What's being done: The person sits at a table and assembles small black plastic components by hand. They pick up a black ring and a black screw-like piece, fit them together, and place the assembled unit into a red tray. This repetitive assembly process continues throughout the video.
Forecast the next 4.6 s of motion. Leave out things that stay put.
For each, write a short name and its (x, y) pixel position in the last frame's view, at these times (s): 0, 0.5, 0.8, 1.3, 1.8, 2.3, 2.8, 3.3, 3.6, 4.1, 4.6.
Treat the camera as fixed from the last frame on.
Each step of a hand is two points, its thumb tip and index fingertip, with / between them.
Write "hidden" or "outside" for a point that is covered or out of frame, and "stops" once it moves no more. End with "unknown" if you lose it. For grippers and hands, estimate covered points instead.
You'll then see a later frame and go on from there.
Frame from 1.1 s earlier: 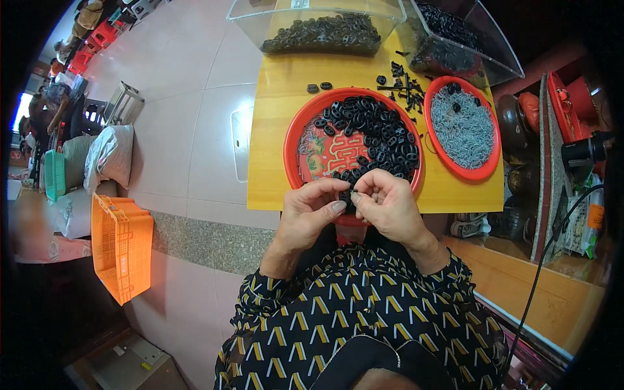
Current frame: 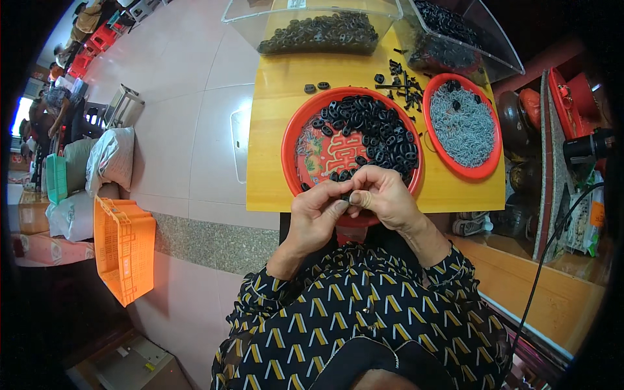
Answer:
left hand: (345, 202)/(352, 184) (340, 198)/(343, 176) (345, 205)/(345, 180) (319, 201)/(317, 185) (317, 201)/(316, 186) (307, 198)/(305, 184) (287, 184)/(285, 174) (312, 161)/(310, 155) (316, 160)/(312, 151) (320, 161)/(317, 152) (311, 158)/(313, 142)
right hand: (351, 196)/(351, 191) (364, 187)/(359, 187) (357, 186)/(360, 191) (401, 131)/(399, 130) (400, 155)/(399, 150) (384, 152)/(384, 147) (376, 154)/(377, 148) (377, 153)/(376, 147) (377, 156)/(376, 148) (372, 157)/(373, 151) (371, 153)/(367, 147)

